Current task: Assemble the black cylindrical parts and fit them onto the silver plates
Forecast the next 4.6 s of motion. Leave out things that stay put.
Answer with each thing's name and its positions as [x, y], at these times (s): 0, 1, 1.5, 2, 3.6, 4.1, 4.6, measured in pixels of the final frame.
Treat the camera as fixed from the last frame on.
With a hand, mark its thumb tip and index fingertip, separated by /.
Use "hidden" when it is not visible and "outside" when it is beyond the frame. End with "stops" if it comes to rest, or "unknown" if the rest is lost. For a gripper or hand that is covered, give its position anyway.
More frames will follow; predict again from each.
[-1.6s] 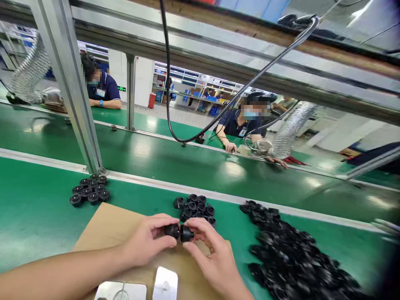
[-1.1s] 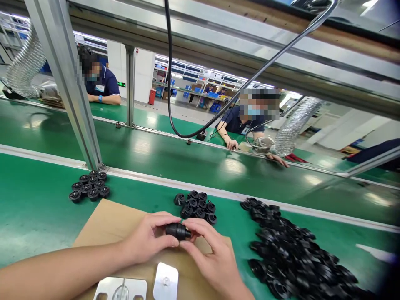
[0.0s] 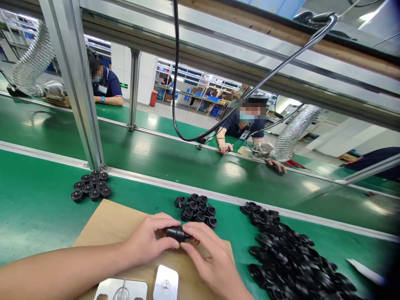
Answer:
black plastic cap: [181, 234] [183, 243] [188, 235] [186, 230] hidden hidden hidden
black plastic cap: hidden hidden hidden hidden outside outside [286, 283]
left hand: [180, 244]/[183, 229] [181, 252]/[187, 235] [176, 232]/[182, 215] [172, 233]/[182, 220] [171, 229]/[170, 210] [165, 229]/[170, 226] [96, 194]/[110, 185]
right hand: [188, 242]/[182, 233] [191, 238]/[185, 244] [187, 242]/[183, 229] [185, 235]/[184, 224] outside outside [285, 271]/[263, 269]

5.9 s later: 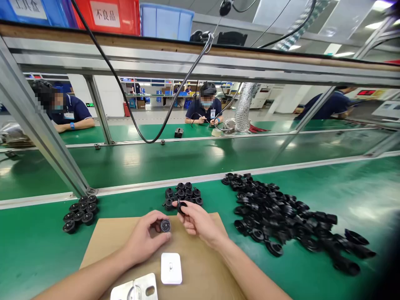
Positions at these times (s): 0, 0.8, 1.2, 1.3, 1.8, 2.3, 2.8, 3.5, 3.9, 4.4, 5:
black cylindrical socket body: [164, 226] [165, 226] [163, 220] [162, 220] [162, 219] [162, 218] [162, 220] [162, 222] [164, 221] [165, 217] [170, 217]
black plastic cap: [181, 208] [172, 214] [175, 214] [173, 217] [170, 217] [169, 217] [171, 219] [171, 222] [173, 222] [175, 217] [178, 215]
left hand: [169, 234]/[170, 224] [170, 234]/[167, 216] [168, 228]/[168, 215] [168, 228]/[169, 214] [168, 226]/[170, 211] [168, 227]/[169, 212] [169, 228]/[169, 213] [169, 228]/[170, 214] [169, 231]/[171, 215] [166, 225]/[165, 204] [162, 251]/[163, 204]
right hand: [179, 207]/[173, 205] [174, 213]/[171, 209] [172, 223]/[172, 209] [171, 225]/[172, 211] [172, 224]/[170, 214] [174, 224]/[170, 218] [175, 225]/[169, 218] [175, 228]/[169, 218] [181, 221]/[173, 217] [173, 222]/[172, 216] [176, 213]/[177, 212]

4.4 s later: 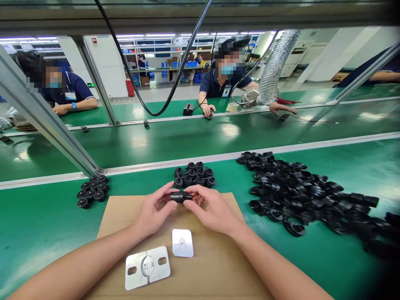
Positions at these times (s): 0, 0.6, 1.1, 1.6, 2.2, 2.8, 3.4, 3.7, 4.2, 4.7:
black cylindrical socket body: [176, 197] [180, 196] [187, 191] [194, 204] [191, 216] [191, 216] [192, 213] [191, 228] stops
black plastic cap: [186, 197] [190, 195] [197, 190] [202, 199] [196, 207] [196, 208] [196, 209] [194, 222] [194, 222] hidden
silver slotted plate: [148, 267] [148, 267] [184, 242] [193, 226] [194, 224] [194, 223] [194, 223] [194, 226] [190, 232] [182, 232]
small square silver plate: [182, 242] [182, 242] [182, 242] [182, 242] [182, 242] [182, 242] [182, 242] [182, 242] [231, 238] [196, 230]
left hand: [177, 204]/[175, 184] [174, 229]/[173, 184] [171, 253]/[187, 217] [182, 236]/[181, 206] [183, 226]/[180, 202] [184, 223]/[180, 200] [185, 222]/[180, 200] [185, 229]/[182, 201] [183, 246]/[187, 212] [182, 247]/[187, 212]
right hand: [185, 201]/[183, 196] [188, 193]/[188, 192] [196, 186]/[196, 190] [195, 193]/[210, 202] [188, 203]/[210, 213] [186, 208]/[203, 208] [198, 217]/[183, 211] [209, 226]/[199, 203] [242, 254]/[223, 230] [200, 246]/[186, 217]

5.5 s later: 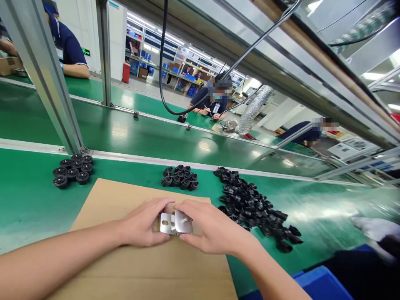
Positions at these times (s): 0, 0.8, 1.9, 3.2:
left hand: [166, 238]/[177, 206] [166, 238]/[175, 191] [169, 237]/[174, 191] [167, 228]/[171, 195]
right hand: [186, 241]/[173, 214] [185, 239]/[173, 210] [178, 227]/[182, 209] [184, 229]/[181, 231]

